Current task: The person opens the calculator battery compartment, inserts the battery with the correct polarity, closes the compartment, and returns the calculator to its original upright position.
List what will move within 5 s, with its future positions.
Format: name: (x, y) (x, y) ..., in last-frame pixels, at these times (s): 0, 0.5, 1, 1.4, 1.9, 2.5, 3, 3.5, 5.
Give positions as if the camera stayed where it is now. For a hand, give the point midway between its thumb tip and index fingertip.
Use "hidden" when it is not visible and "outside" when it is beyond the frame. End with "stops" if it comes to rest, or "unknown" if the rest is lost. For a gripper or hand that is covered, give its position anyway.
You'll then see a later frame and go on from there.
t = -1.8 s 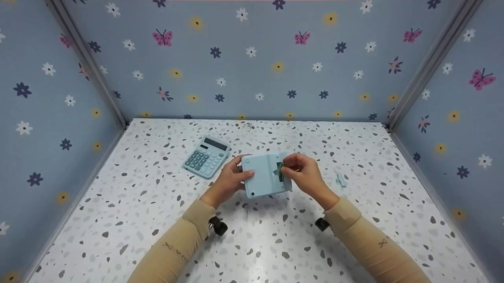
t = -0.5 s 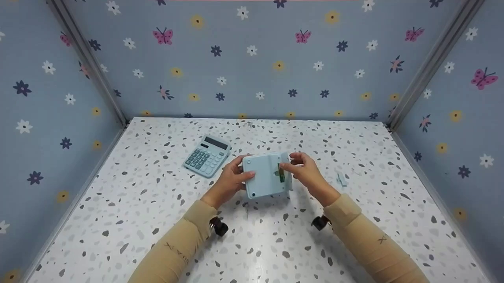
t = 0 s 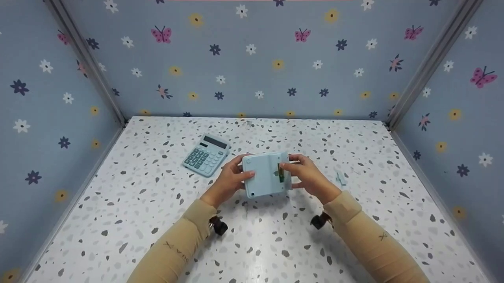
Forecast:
right hand: (277, 157) (277, 159) (276, 158) (277, 158) (279, 159) (285, 157) (293, 154) (297, 155) (314, 158)

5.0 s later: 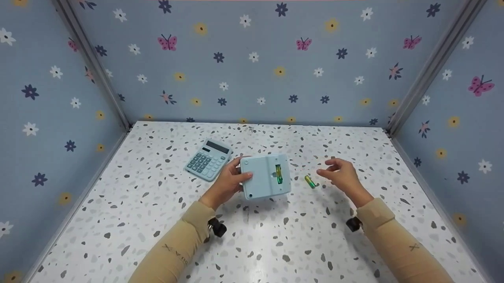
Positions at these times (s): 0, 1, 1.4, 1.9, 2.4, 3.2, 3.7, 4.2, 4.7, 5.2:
light blue battery cover: (341, 183) (341, 183) (341, 183) (341, 183) (340, 183) (338, 183) (337, 181) (335, 179) (333, 179) (329, 175)
right hand: (315, 163) (329, 168) (332, 172) (335, 177) (336, 178) (334, 182) (333, 180) (330, 176) (326, 173) (323, 171)

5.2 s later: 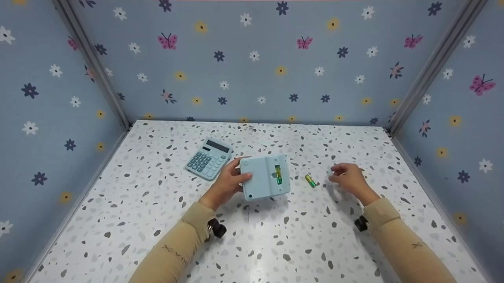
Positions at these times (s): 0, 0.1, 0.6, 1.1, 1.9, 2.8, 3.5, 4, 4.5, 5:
light blue battery cover: (330, 175) (329, 174) (325, 172) (321, 171) (312, 171) (302, 172) (294, 173) (289, 174) (287, 176) (284, 176)
right hand: (324, 170) (323, 170) (320, 167) (316, 165) (307, 166) (297, 167) (287, 170) (283, 171) (280, 170) (278, 170)

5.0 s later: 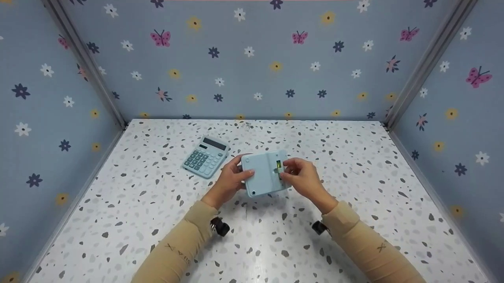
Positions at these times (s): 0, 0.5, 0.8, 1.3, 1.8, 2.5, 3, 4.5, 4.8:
light blue calculator: (266, 174) (267, 174) (266, 174) (266, 174) (267, 174) (270, 178) (272, 178) (280, 179) (279, 178)
left hand: (250, 159) (251, 160) (250, 160) (250, 160) (250, 161) (259, 164) (264, 170) (273, 187) (274, 187)
right hand: (275, 166) (274, 165) (275, 165) (275, 165) (278, 161) (281, 161) (283, 158) (285, 162) (287, 161)

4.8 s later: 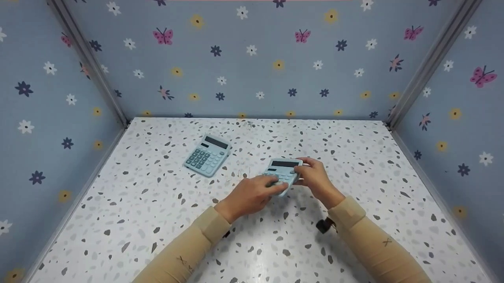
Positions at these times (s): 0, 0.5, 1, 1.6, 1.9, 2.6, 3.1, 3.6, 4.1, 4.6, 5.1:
light blue calculator: (280, 177) (280, 176) (281, 176) (276, 177) (274, 177) (272, 174) (271, 170) (266, 159) (267, 154) (267, 152) (264, 155)
left hand: (276, 187) (278, 190) (268, 172) (252, 161) (252, 161) (250, 161) (247, 157) (243, 148) stops
right hand: (289, 160) (289, 157) (291, 154) (286, 155) (283, 154) (281, 152) (280, 149) (281, 149) (280, 148) (280, 147) (276, 150)

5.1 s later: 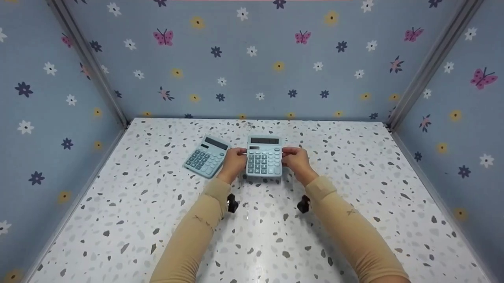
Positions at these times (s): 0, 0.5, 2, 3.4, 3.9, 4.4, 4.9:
left hand: (242, 150) (241, 154) (238, 152) (210, 145) (198, 143) (189, 142) (186, 143)
right hand: (276, 151) (276, 154) (276, 154) (258, 155) (242, 158) (231, 159) (222, 161)

